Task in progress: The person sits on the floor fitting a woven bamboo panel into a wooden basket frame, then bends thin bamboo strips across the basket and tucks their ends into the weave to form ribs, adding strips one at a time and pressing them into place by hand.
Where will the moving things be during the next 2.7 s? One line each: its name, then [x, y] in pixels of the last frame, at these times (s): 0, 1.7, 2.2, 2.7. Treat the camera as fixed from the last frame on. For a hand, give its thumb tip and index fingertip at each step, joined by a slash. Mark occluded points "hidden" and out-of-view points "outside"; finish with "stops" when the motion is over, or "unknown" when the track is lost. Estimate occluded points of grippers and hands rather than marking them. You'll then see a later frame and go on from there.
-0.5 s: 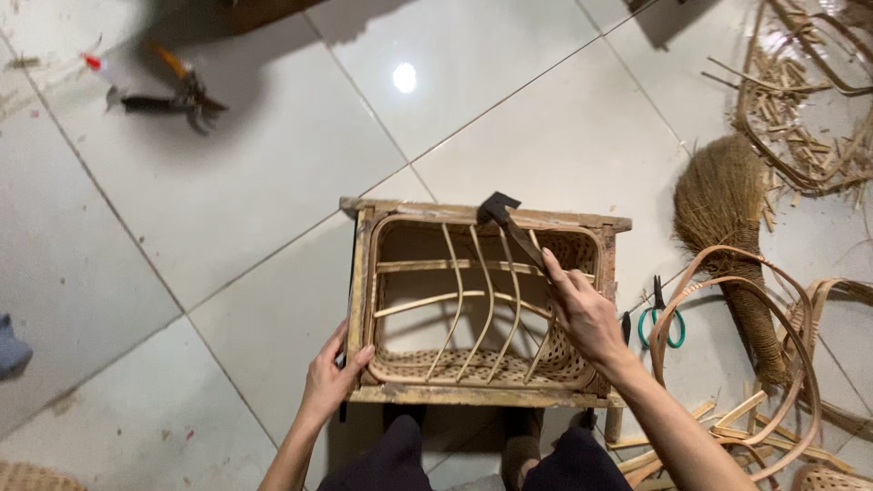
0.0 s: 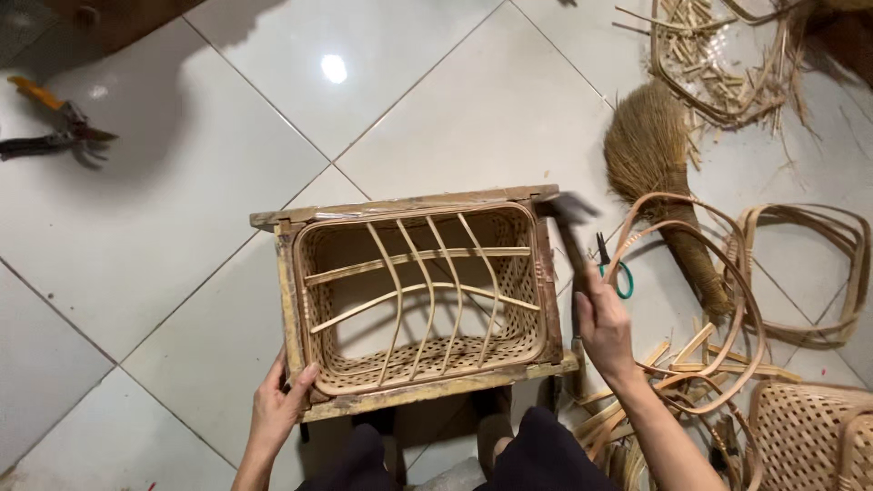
wooden frame with woven bamboo basket: [419, 300] [419, 293] [433, 270] [235, 216]
hammer with wooden handle: [574, 245] [479, 378] [519, 360] [565, 339]
left hand: [312, 368]/[296, 340] [329, 340]/[291, 302] [550, 363]/[557, 328] [426, 252]/[405, 230]
right hand: [582, 293]/[593, 259] [529, 423]/[515, 383] unknown

